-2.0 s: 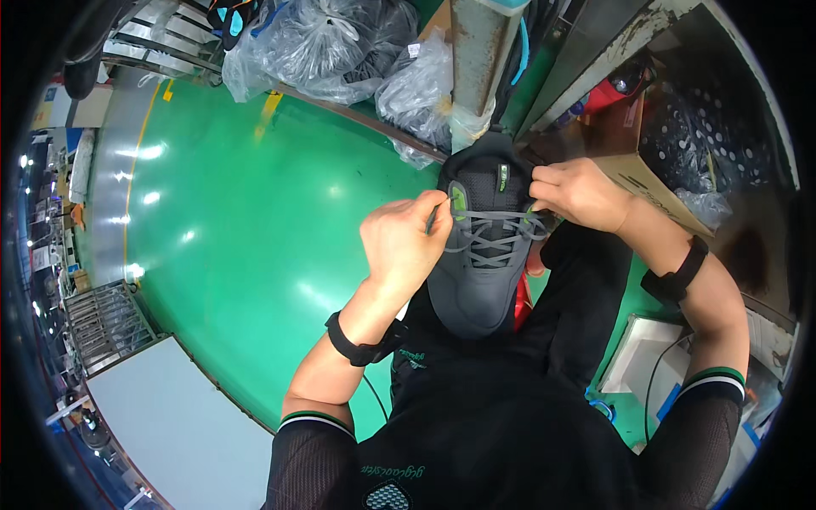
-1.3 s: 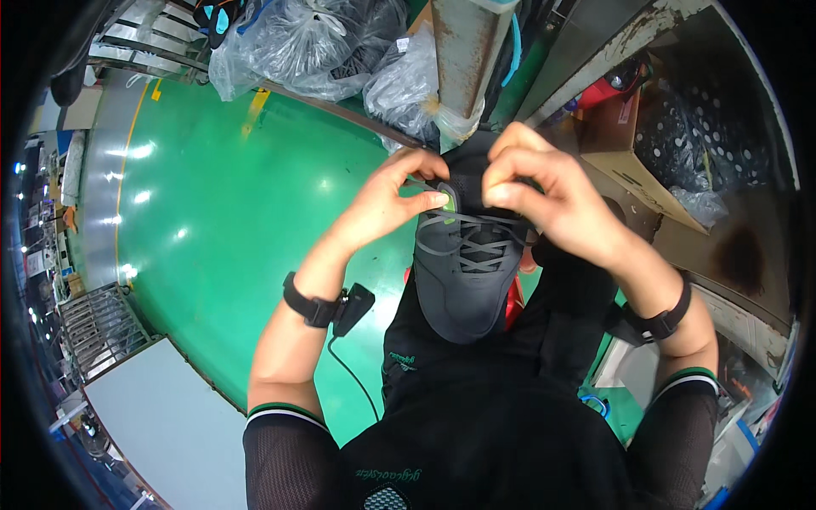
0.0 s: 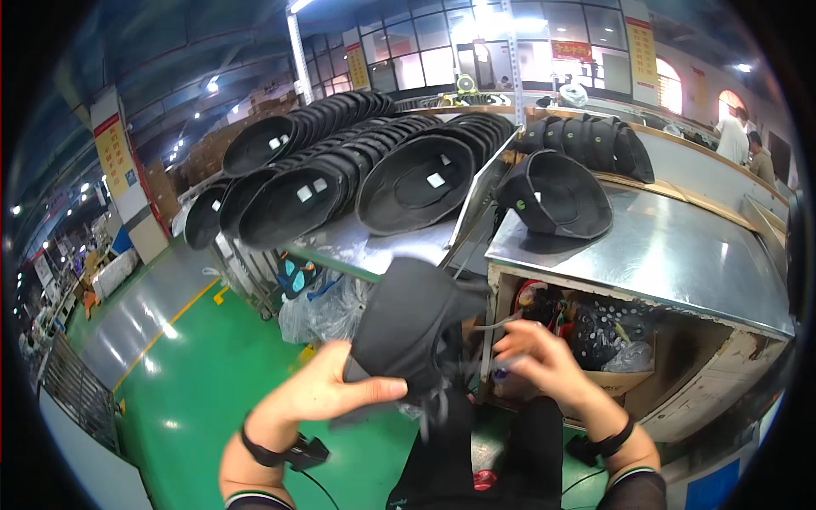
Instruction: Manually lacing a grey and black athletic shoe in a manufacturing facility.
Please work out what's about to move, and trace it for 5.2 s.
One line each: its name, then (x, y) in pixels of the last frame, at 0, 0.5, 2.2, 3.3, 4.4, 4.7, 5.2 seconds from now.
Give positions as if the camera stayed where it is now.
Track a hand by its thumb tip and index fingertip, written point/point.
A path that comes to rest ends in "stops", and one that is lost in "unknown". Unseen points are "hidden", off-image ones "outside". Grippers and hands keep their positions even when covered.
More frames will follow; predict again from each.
grey and black shoe upper: (408, 334) (383, 188) hidden hidden hidden hidden hidden
grey and black shoe upper: (557, 196) (548, 202) hidden (444, 434) (440, 437) (444, 434) (451, 433)
grey shoelace: hidden hidden (538, 414) outside (467, 500) stops
left hand: (401, 391)/(414, 354) (435, 220)/(425, 180) unknown
right hand: (513, 363)/(507, 326) (530, 240)/(536, 222) (582, 400)/(573, 399) (518, 421)/(514, 421) (472, 448)/(469, 440) (470, 440)/(463, 430) (478, 432)/(473, 423)

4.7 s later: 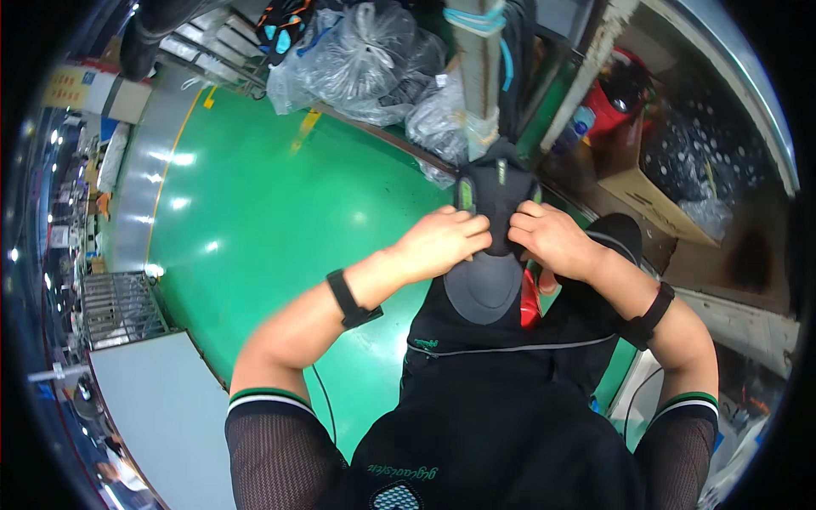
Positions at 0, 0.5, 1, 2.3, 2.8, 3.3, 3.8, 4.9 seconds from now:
grey shoelace: (523, 347) (519, 346) (516, 337) (520, 338) (510, 340) (507, 339) (500, 340) (507, 344)
left hand: (468, 255)/(474, 239) (484, 237)/(481, 231) (471, 231)/(472, 230) (469, 238)/(463, 232) (457, 243)/(457, 235) (468, 236)/(462, 235) (458, 228)/(453, 229) (456, 238)/(451, 241)
right hand: (527, 253)/(521, 238) (540, 244)/(537, 229) (525, 236)/(521, 235) (506, 237)/(506, 235) (517, 209)/(511, 218) (478, 262)/(482, 225) (485, 232)/(478, 231) (484, 232)/(477, 235)

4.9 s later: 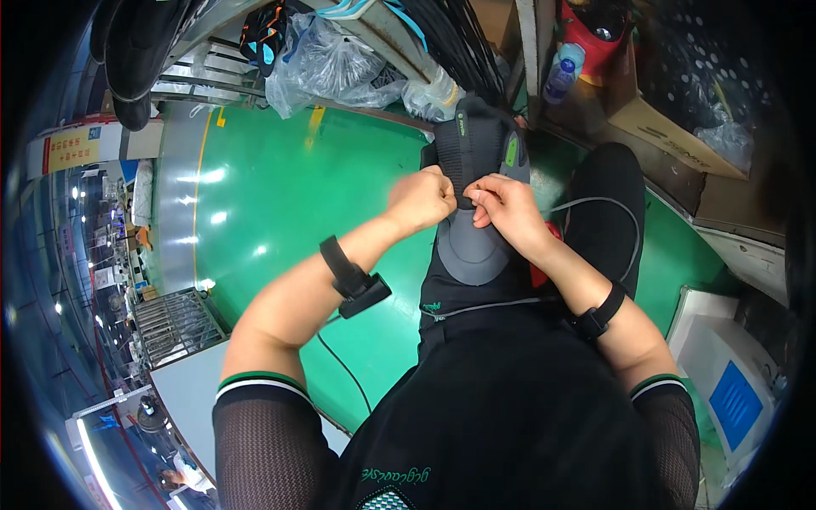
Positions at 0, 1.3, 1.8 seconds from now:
grey and black shoe upper: (473, 194) (463, 201) (455, 192)
grey shoelace: (516, 302) (541, 292) (593, 185)
left hand: (450, 200)/(446, 204) (487, 314)/(493, 265) (505, 267)/(510, 215)
right hand: (472, 190)/(467, 194) (558, 116)/(552, 125) unknown

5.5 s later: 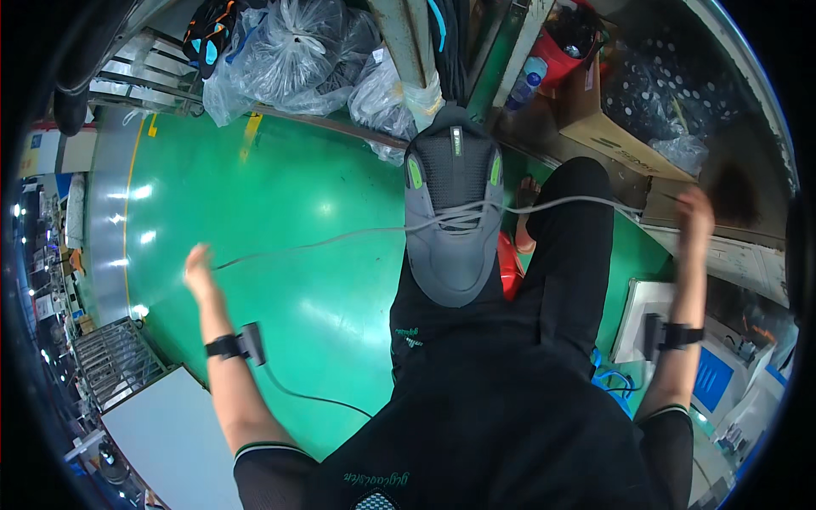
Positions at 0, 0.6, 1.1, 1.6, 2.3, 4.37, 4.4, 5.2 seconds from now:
grey shoelace: (456, 215) (466, 217) (461, 217) (464, 217) (466, 217) (462, 210) (462, 210) (451, 197)
left hand: (200, 260)/(201, 246) (414, 206)/(412, 214) (429, 192)/(419, 195) (427, 196)/(426, 181) (444, 183)/(438, 170) (446, 198)/(442, 189) (448, 197)/(441, 187) (162, 230)/(160, 241)
right hand: (690, 193)/(687, 184) (505, 197)/(513, 201) (500, 202)/(499, 197) (510, 194)/(504, 183) (460, 337)/(461, 337) (475, 179)/(481, 164) (472, 175)/(480, 158) (721, 199)/(714, 186)

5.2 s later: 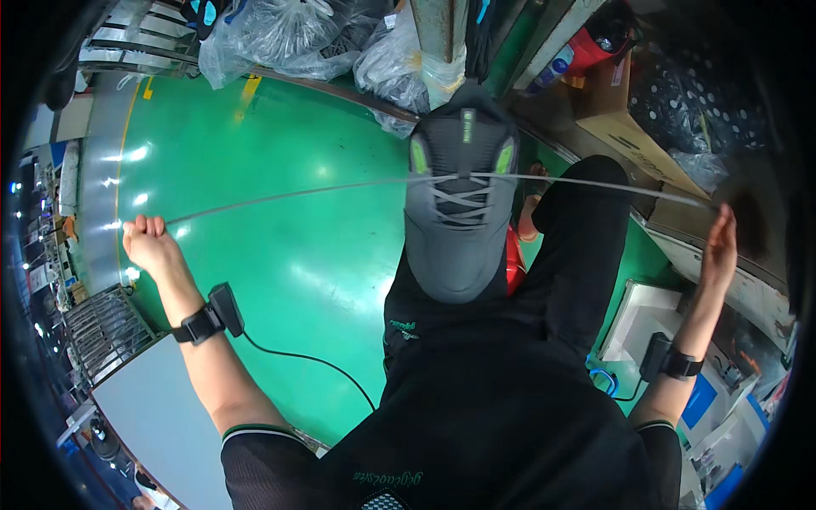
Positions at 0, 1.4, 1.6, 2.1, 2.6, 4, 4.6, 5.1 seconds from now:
grey and black shoe upper: (460, 198) (479, 201) (468, 196) stops
grey shoelace: (462, 194) (491, 198) (484, 198) (472, 197) stops
left hand: (142, 213)/(139, 227) (420, 238)/(451, 226) (390, 217)/(403, 189) (339, 190)/(342, 172) (444, 227)/(440, 227) (227, 202)/(221, 187) (404, 166)/(400, 151) (420, 173)/(435, 125)
right hand: (730, 221)/(724, 205) (531, 200)/(539, 208) (520, 198)/(530, 204) (504, 211)/(512, 202) (499, 213)/(500, 208) (532, 170)/(522, 163) (522, 183)/(524, 180) (525, 166)/(511, 150)

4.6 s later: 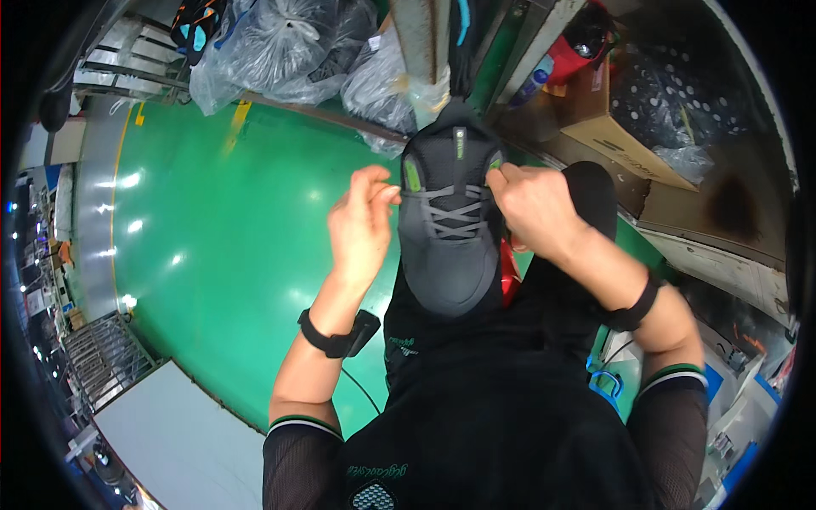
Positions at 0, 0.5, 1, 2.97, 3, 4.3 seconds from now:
left hand: (390, 189)/(384, 175) (406, 194)/(417, 147) (406, 184)/(415, 165) (313, 180)/(323, 182) (272, 183)/(282, 196) (421, 172)/(415, 163)
right hand: (504, 195)/(506, 192) (506, 178)/(491, 164) (508, 193)/(503, 174) (614, 160)/(601, 149) (640, 162)/(628, 163) (496, 180)/(500, 170)

